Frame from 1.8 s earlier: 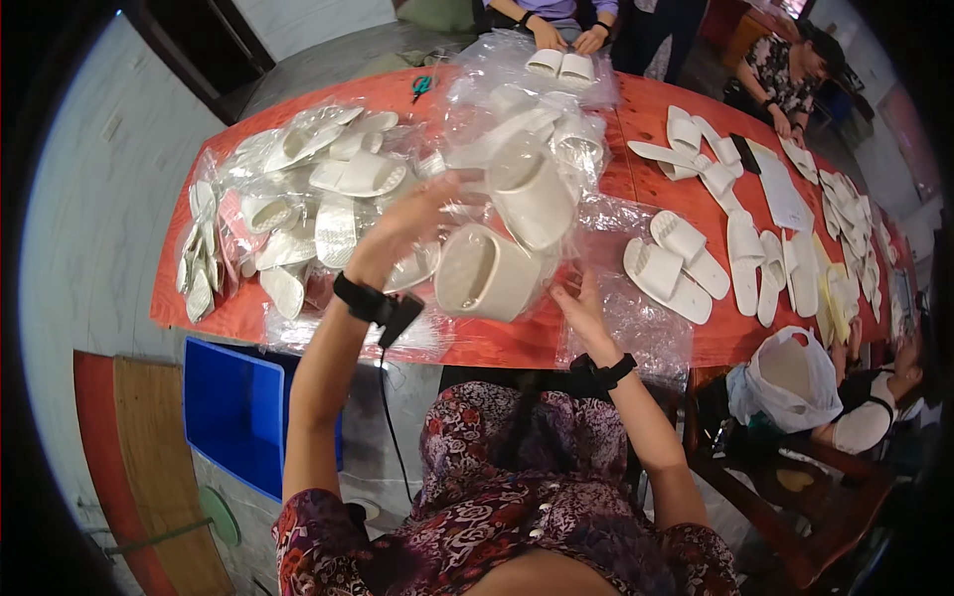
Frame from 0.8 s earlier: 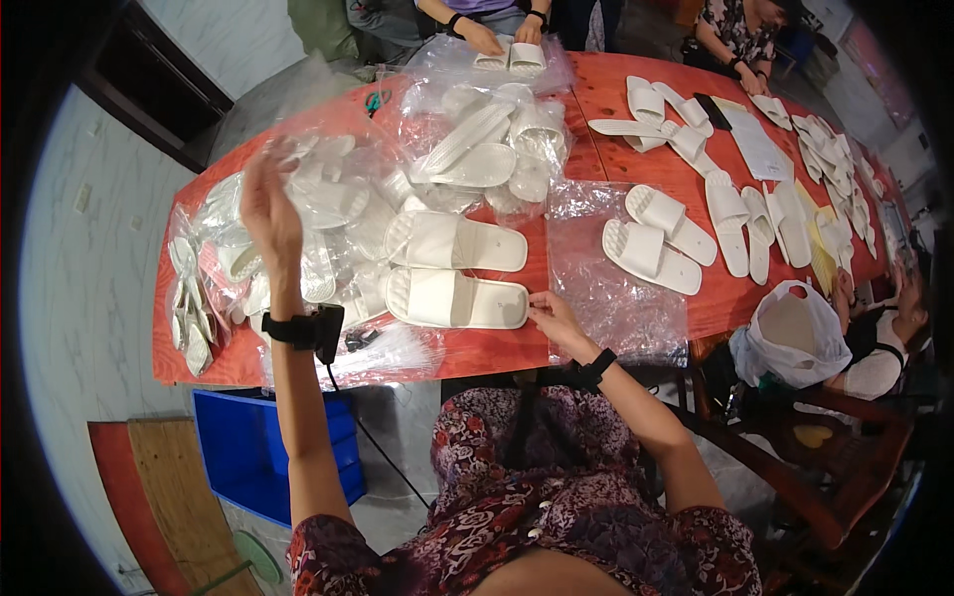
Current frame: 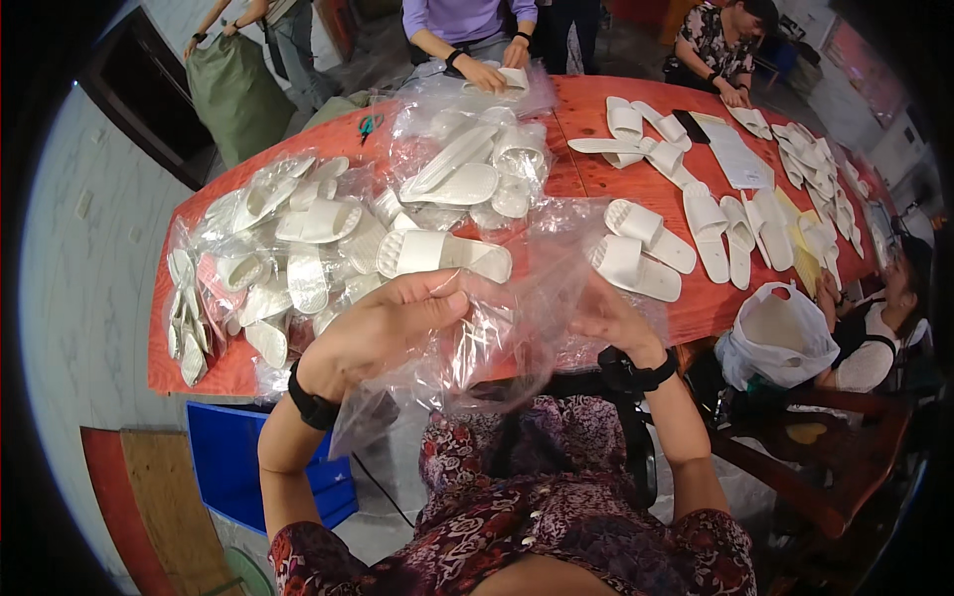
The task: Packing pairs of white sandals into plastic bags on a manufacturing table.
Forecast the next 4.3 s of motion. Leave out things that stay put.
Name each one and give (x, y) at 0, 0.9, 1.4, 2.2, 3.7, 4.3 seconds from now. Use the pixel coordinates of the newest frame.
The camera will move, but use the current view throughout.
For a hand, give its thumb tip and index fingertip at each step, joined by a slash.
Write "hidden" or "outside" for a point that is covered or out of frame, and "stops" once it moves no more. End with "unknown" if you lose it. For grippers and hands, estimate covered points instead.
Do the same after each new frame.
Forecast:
clear plastic bag: (470, 340) (492, 330) (497, 334) (470, 328) (515, 327) (514, 318)
left hand: (464, 295)/(501, 299) (425, 247)/(430, 251) (435, 246)/(440, 249) (392, 260)/(395, 264) (477, 230)/(475, 227) (418, 266)/(391, 254)
right hand: (564, 319)/(555, 264) (557, 314)/(560, 319) (574, 268)/(568, 275) (557, 368)/(574, 343) (588, 356)/(594, 345) (611, 332)/(616, 328)

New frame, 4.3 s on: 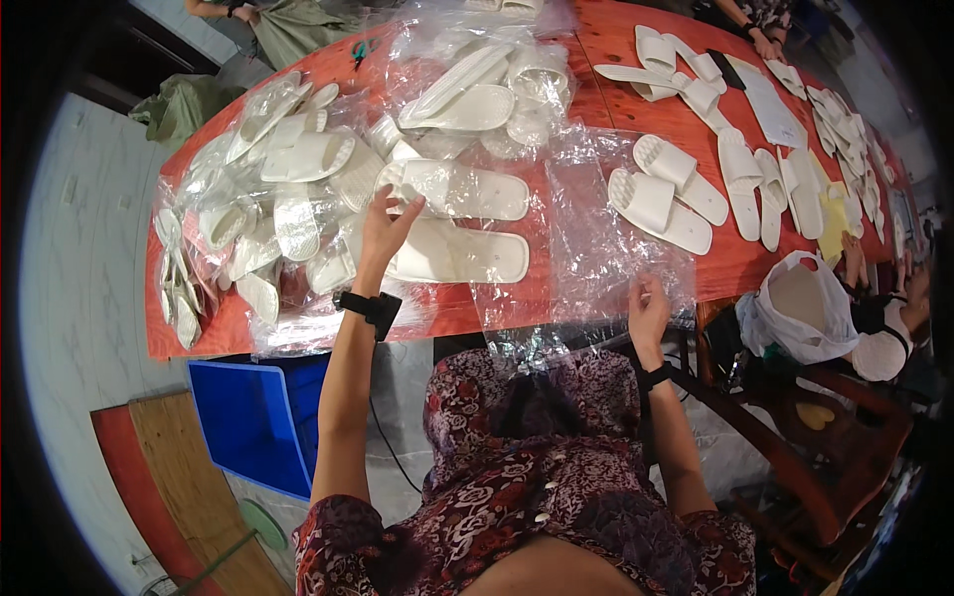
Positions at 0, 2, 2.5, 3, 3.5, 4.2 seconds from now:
clear plastic bag: (529, 261) (573, 254) (597, 250) (621, 232) (613, 232) (611, 240)
pair of small white sandals: (668, 194) (668, 194) (660, 193) (684, 177) (746, 175) (651, 198)
left hand: (419, 201)/(389, 188) (469, 212)/(473, 202) (504, 219)/(506, 202) (544, 174)/(554, 171) (554, 191)/(561, 190) (561, 189)/(545, 166)
right hand: (634, 282)/(640, 278) (651, 260)/(647, 257) (667, 197)/(674, 192) (700, 181)/(701, 175) (757, 177)/(753, 169) (662, 196)/(666, 194)

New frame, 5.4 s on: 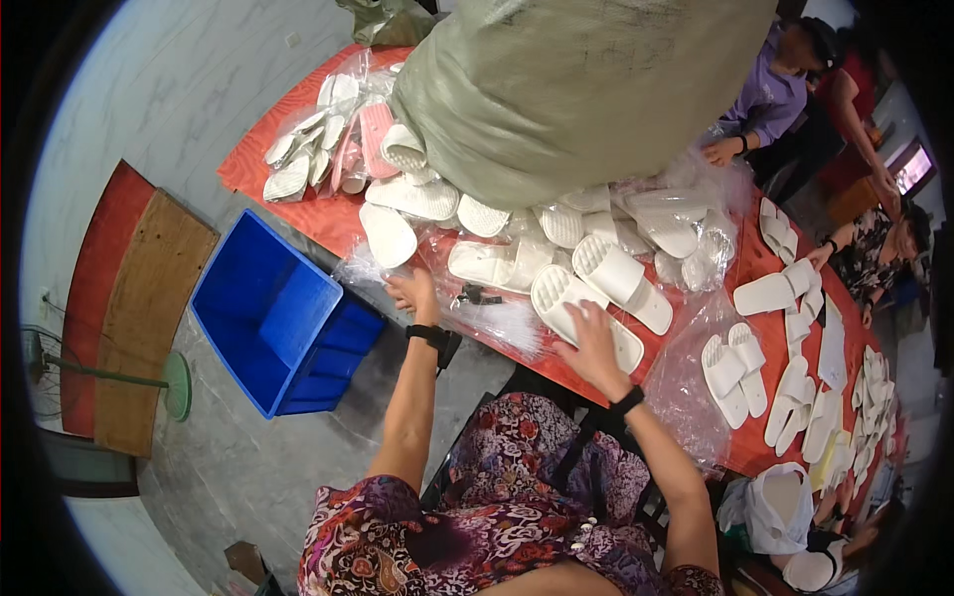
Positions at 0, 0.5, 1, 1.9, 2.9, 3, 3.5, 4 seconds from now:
large green woven sack: (574, 89) (574, 89) (574, 89) (620, 49) (598, 94) (598, 88) (625, 44) (627, 113)
packet of white plastic ties: (455, 302) (501, 303) (517, 328) stops
left hand: (419, 270)/(385, 277) (455, 262)/(439, 253) (423, 286)/(413, 287) (441, 274)/(400, 282) (495, 247)/(426, 215) (506, 244)/(429, 208) (499, 200)/(466, 187) (522, 158)/(455, 121)
right hand: (560, 341)/(570, 304) (554, 338)/(556, 306) (585, 333)/(589, 301) (680, 159)/(684, 166) (778, 101)/(769, 112) (752, 124)/(750, 135) (698, 176)/(685, 167) unknown

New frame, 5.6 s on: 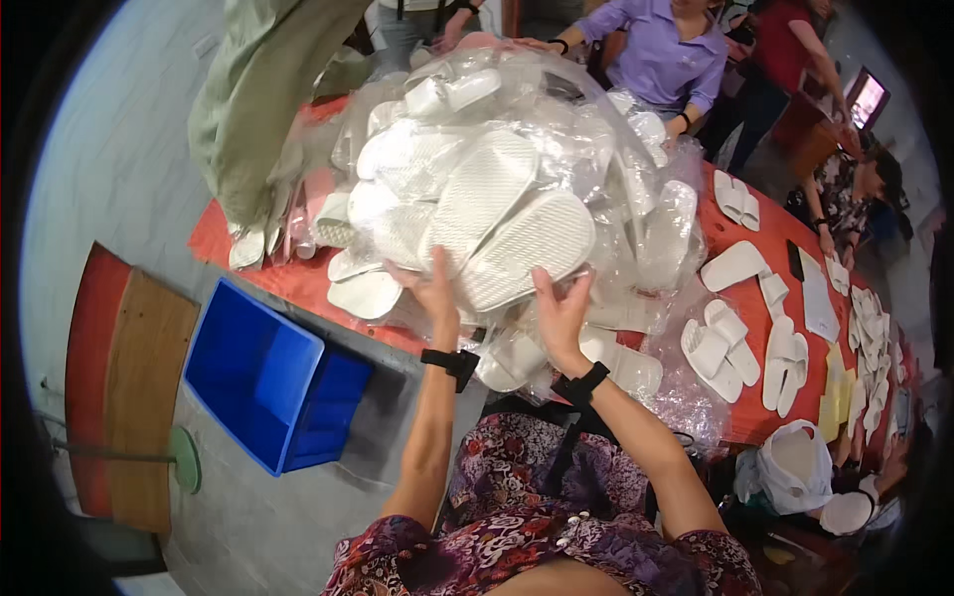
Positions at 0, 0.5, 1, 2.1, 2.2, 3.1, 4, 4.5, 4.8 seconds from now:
pair of large white sandals: (504, 223) (516, 190) (630, 158) (603, 192) (599, 195) (595, 243) (581, 244) (609, 259) (663, 287)
clear plastic bag: (504, 223) (521, 191) (629, 152) (607, 192) (603, 194) (602, 242) (589, 245) (619, 256) (677, 282)
left hand: (445, 248)/(390, 258) (434, 212)/(389, 210) (507, 190)/(431, 173) (393, 330)/(355, 323) (374, 340)/(340, 339) (505, 304)/(480, 292) (513, 295)/(498, 290) (544, 328)/(486, 308) (512, 330)/(460, 309)
right hand: (540, 269)/(565, 259) (545, 207)/(558, 198) (673, 163)/(665, 155) (629, 236)/(649, 205) (627, 239)/(647, 208) (637, 281)/(670, 260) (592, 230)/(618, 220) (648, 231)/(653, 236) (713, 270)/(714, 274)

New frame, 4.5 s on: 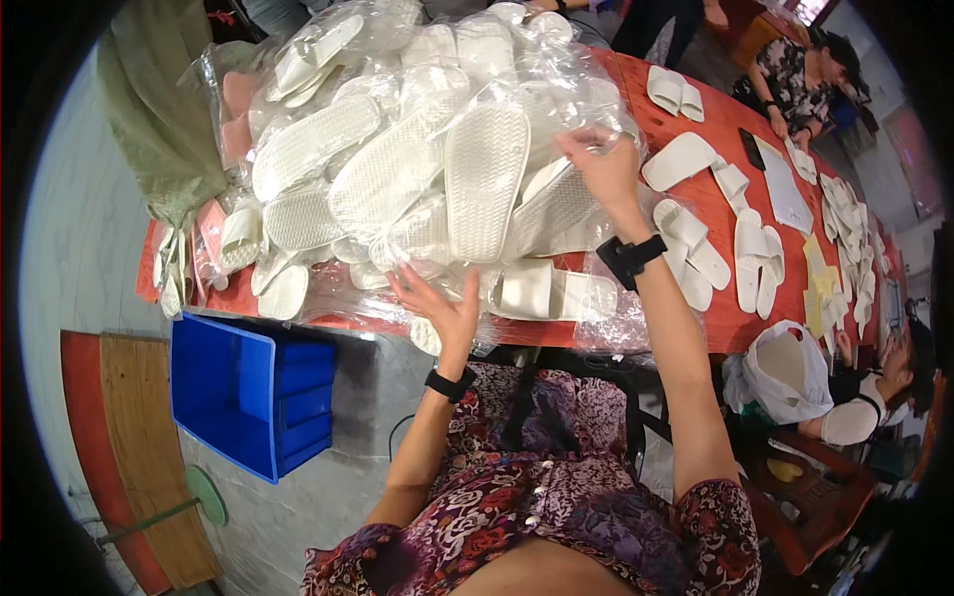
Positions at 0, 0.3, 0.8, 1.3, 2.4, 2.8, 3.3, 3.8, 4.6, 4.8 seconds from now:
pair of large white sandals: (514, 182) (591, 201) (611, 237) (623, 234) (574, 239) (583, 259) stops
clear plastic bag: (529, 176) (610, 191) (622, 231) (642, 228) (591, 167) (606, 126) (614, 223) (602, 267) (612, 284) (611, 285)
left hand: (465, 272)/(394, 267) (433, 282)/(372, 274) (429, 287)/(372, 285) (625, 319)/(617, 249) (565, 180)/(553, 151) (557, 118)/(554, 104) (547, 209)/(551, 196) (537, 259)/(522, 234) (521, 218)/(529, 223) (526, 218)/(533, 220)
right hand: (558, 140)/(567, 144) (651, 172)/(655, 176) (663, 225)/(658, 230) (685, 216)/(673, 213) (626, 201)/(622, 198) (657, 156)/(653, 154) (691, 240)/(681, 237) (675, 265)/(672, 271) (680, 267)/(673, 268) (692, 238)/(683, 244)

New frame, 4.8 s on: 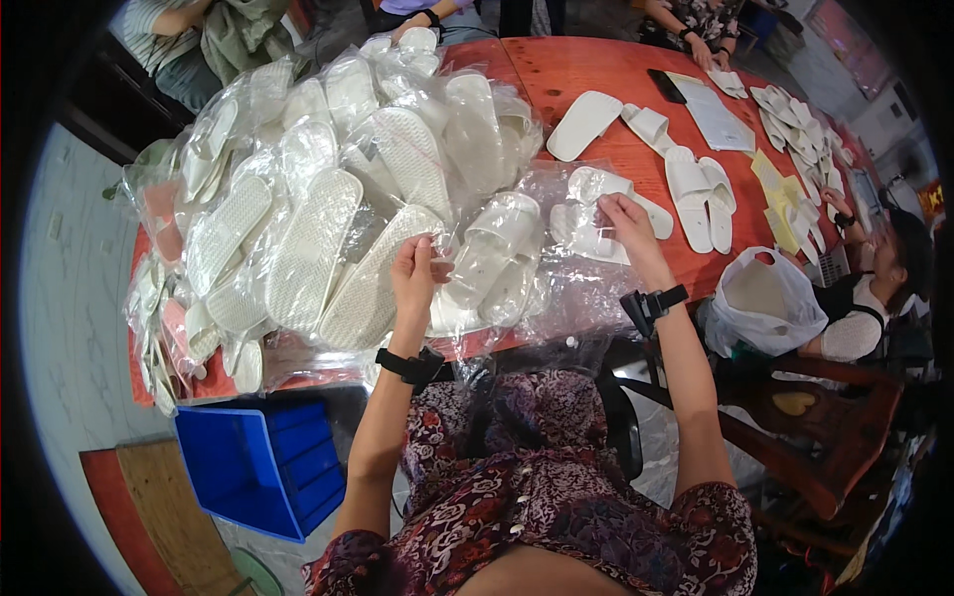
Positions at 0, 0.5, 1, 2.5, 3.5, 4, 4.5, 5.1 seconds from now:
clear plastic bag: (529, 276) (521, 271) (517, 267) (467, 166) (525, 261) (545, 305) (544, 281) (563, 264)
left hand: (424, 239)/(434, 238) (410, 224)/(426, 221) (407, 223)/(424, 221) (458, 234)/(455, 215) (424, 259)/(439, 262) (452, 259)/(429, 242) (464, 242)/(435, 225) (546, 278)/(546, 233)
right hand: (604, 200)/(597, 209) (600, 191)/(594, 203) (591, 187)/(587, 194) (497, 203)/(500, 196) (590, 280)/(585, 282) (592, 281)/(596, 293) (594, 242)/(594, 246) (592, 234)/(594, 245)

